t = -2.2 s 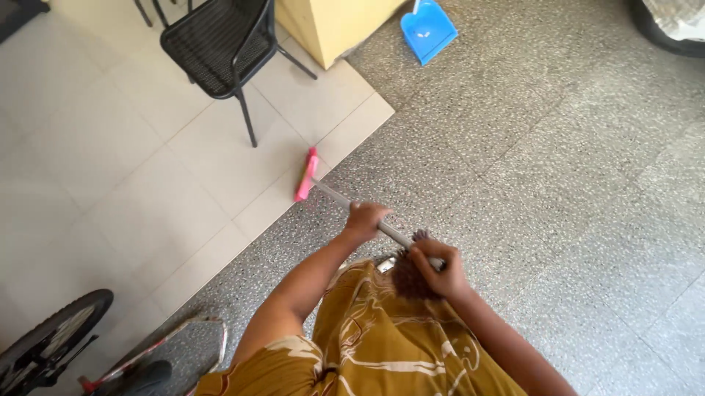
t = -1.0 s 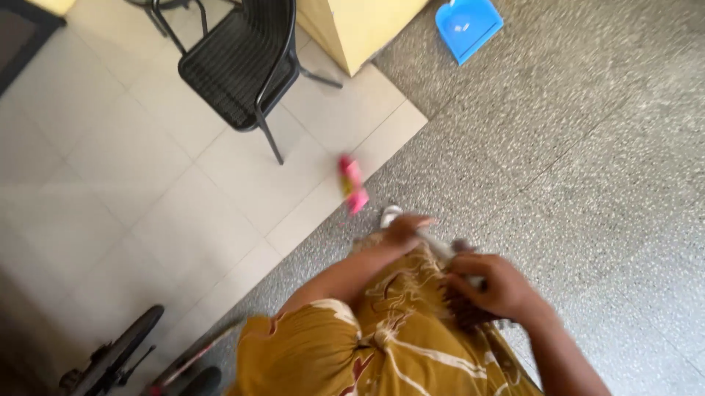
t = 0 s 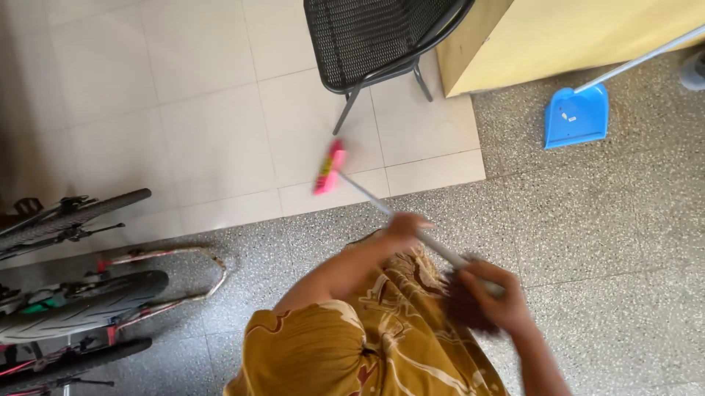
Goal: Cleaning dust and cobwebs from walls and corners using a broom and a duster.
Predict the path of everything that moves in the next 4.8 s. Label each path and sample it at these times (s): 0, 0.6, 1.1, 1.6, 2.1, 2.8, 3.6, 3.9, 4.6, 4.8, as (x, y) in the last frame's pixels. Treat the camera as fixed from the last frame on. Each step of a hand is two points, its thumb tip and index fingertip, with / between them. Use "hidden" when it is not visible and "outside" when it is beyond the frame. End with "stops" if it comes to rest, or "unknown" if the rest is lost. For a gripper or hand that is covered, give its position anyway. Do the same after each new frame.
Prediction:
pink broom with long metal handle: (380, 205) (377, 212) (263, 189) (327, 123) (231, 233) (343, 147) (367, 219) (460, 197) (417, 236) (484, 236)
purple microfiber duster: (468, 303) (492, 293) (353, 222) (399, 206) (326, 255) (411, 213) (440, 287) (491, 285) (468, 336) (466, 315)
left hand: (421, 233)/(434, 227) (435, 234)/(448, 216) (309, 182)/(306, 169) (382, 128)/(396, 113) (290, 213)/(290, 201) (408, 159)/(412, 157) (415, 247)/(418, 242) (493, 239)/(490, 239) (450, 273)/(455, 270) (483, 259)/(493, 261)
right hand: (465, 279)/(462, 269) (472, 280)/(476, 271) (337, 202)/(335, 196) (381, 191)/(381, 178) (308, 252)/(310, 248) (397, 193)/(397, 182) (434, 251)/(434, 249) (491, 257)/(492, 253) (456, 297)/(458, 295) (453, 286)/(458, 285)

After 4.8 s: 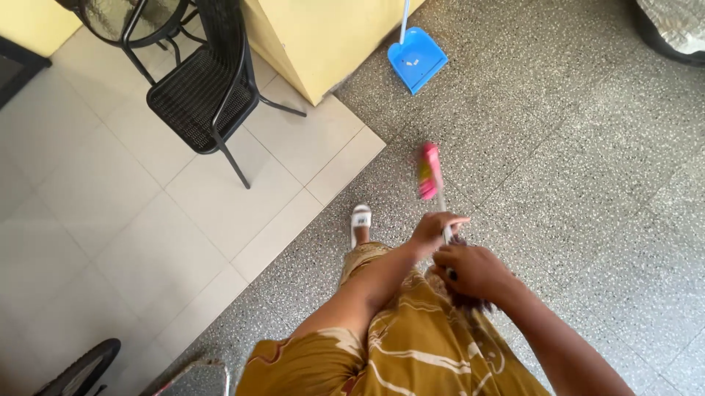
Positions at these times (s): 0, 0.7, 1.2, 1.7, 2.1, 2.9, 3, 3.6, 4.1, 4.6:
pink broom with long metal handle: (443, 207) (429, 171) (405, 155) (456, 187) (434, 175) (468, 159) (502, 178) (525, 117) (546, 87) (473, 27)
purple microfiber duster: (465, 291) (455, 260) (405, 240) (458, 289) (458, 268) (530, 232) (544, 235) (542, 166) (570, 128) (514, 49)
blue long-handled dustpan: (416, 59) (416, 59) (416, 59) (416, 59) (416, 59) (416, 59) (416, 59) (416, 59) (467, 22) (354, 50)
left hand: (459, 223)/(468, 219) (441, 198)/(456, 192) (420, 201)/(429, 199) (466, 235)/(490, 233) (456, 213)/(466, 210) (487, 202)/(509, 198) (516, 215)/(538, 211) (472, 68)/(456, 39) (471, 31)/(462, 17) (310, 100)/(300, 102)
right hand: (439, 273)/(443, 269) (426, 231)/(437, 234) (412, 223)/(413, 217) (438, 264)/(448, 266) (438, 232)/(442, 229) (530, 202)/(527, 198) (533, 202)/(536, 202) (549, 148)/(549, 145) (576, 108)/(576, 106) (508, 20)/(510, 25)

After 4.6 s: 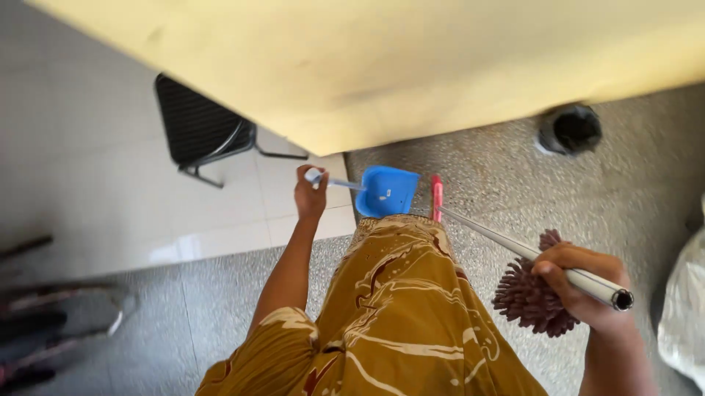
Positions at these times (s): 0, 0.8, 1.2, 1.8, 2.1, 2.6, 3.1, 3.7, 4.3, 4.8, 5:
pink broom with long metal handle: (507, 242) (376, 170) (367, 191) (406, 171) (397, 185) (492, 240) (471, 290) (438, 279) (459, 206) (476, 218) (516, 241)
purple microfiber duster: (533, 295) (420, 185) (415, 216) (434, 207) (435, 245) (485, 320) (457, 353) (424, 354) (466, 280) (496, 292) (520, 283)
blue long-handled dustpan: (387, 191) (272, 264) (344, 247) stops
left hand: (326, 173)/(315, 169) (223, 294)/(216, 311) (190, 274)/(166, 306) (310, 176)/(293, 156) (426, 199)/(433, 194) (490, 280)/(512, 281) (468, 312)/(479, 314) (441, 298)/(456, 297) (464, 228)/(471, 218) (482, 251)/(493, 252) (507, 256)/(529, 253)
right hand: (541, 264)/(540, 267) (399, 151)/(404, 156) (395, 196)/(405, 198) (437, 189)/(444, 197) (439, 231)/(443, 232) (507, 312)/(506, 312) (466, 331)/(472, 327) (422, 330)/(426, 320) (477, 256)/(477, 252) (513, 262)/(510, 266) (532, 264)/(534, 262)

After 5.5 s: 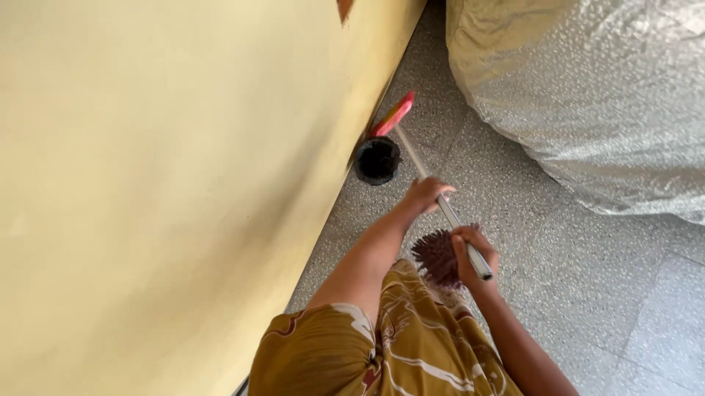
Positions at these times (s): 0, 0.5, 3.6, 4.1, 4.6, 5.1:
pink broom with long metal handle: (422, 172) (417, 219) (477, 312) (435, 167) (407, 214) (424, 149)
purple microfiber duster: (439, 256) (435, 271) hidden hidden outside (417, 279)
left hand: (447, 199)/(453, 191) (419, 224)/(436, 210) (464, 311)/(481, 311) (433, 183)/(444, 171) (423, 284)/(423, 275) (426, 213)/(434, 212)

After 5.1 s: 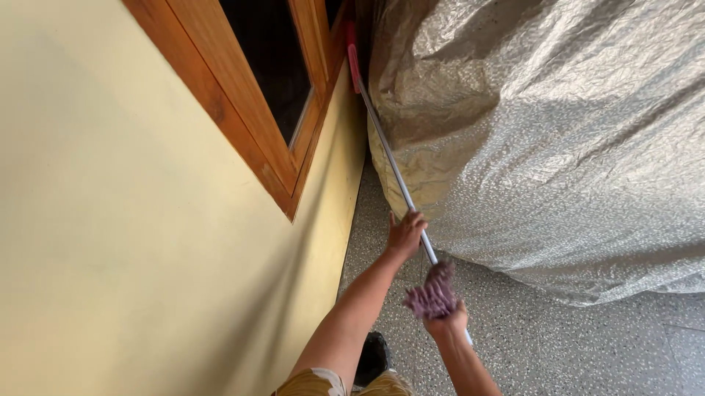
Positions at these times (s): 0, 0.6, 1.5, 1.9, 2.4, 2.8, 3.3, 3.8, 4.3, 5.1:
pink broom with long metal handle: (399, 178) (413, 283) (426, 293) (363, 299) (302, 269) (317, 264) (323, 297) (311, 299) (351, 308) (335, 325)
purple microfiber duster: (433, 294) hidden hidden (432, 373) (327, 350) (316, 351) (331, 388) outside outside outside
left hand: (420, 232)/(426, 229) (467, 372)/(462, 373) (481, 375)/(475, 366) (404, 318)/(405, 314) (350, 286)/(344, 286) (355, 284)/(349, 285) (364, 314)/(362, 311) (349, 321)/(347, 320) (388, 337)/(386, 338) (358, 325)/(370, 314)
right hand: (459, 307)/(442, 291) (466, 323)/(452, 309) unknown

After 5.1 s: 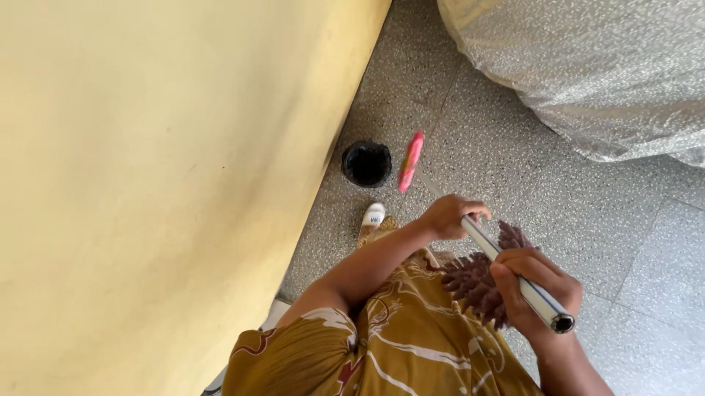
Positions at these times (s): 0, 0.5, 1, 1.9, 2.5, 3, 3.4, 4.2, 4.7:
pink broom with long metal handle: (463, 220) (455, 209) (484, 228) (464, 240) (428, 208) (410, 218) (397, 178) (530, 283) (463, 327)
purple microfiber duster: (479, 283) (487, 285) (479, 293) (461, 313) (437, 284) (414, 302) (374, 270) outside outside
left hand: (471, 229)/(488, 219) (466, 227)/(471, 224) (493, 253)/(508, 249) (468, 254)/(486, 245) (440, 221)/(450, 214) (420, 229)/(433, 219) (402, 193)/(408, 190) (534, 315)/(535, 316) (468, 354)/(457, 342)
right hand: (493, 266)/(496, 272) (506, 264)/(502, 268) (477, 287)/(482, 285) (455, 289)/(456, 280) (435, 268)/(438, 263) (402, 281)/(403, 272) (381, 246)/(384, 246) (519, 374)/(530, 374) outside

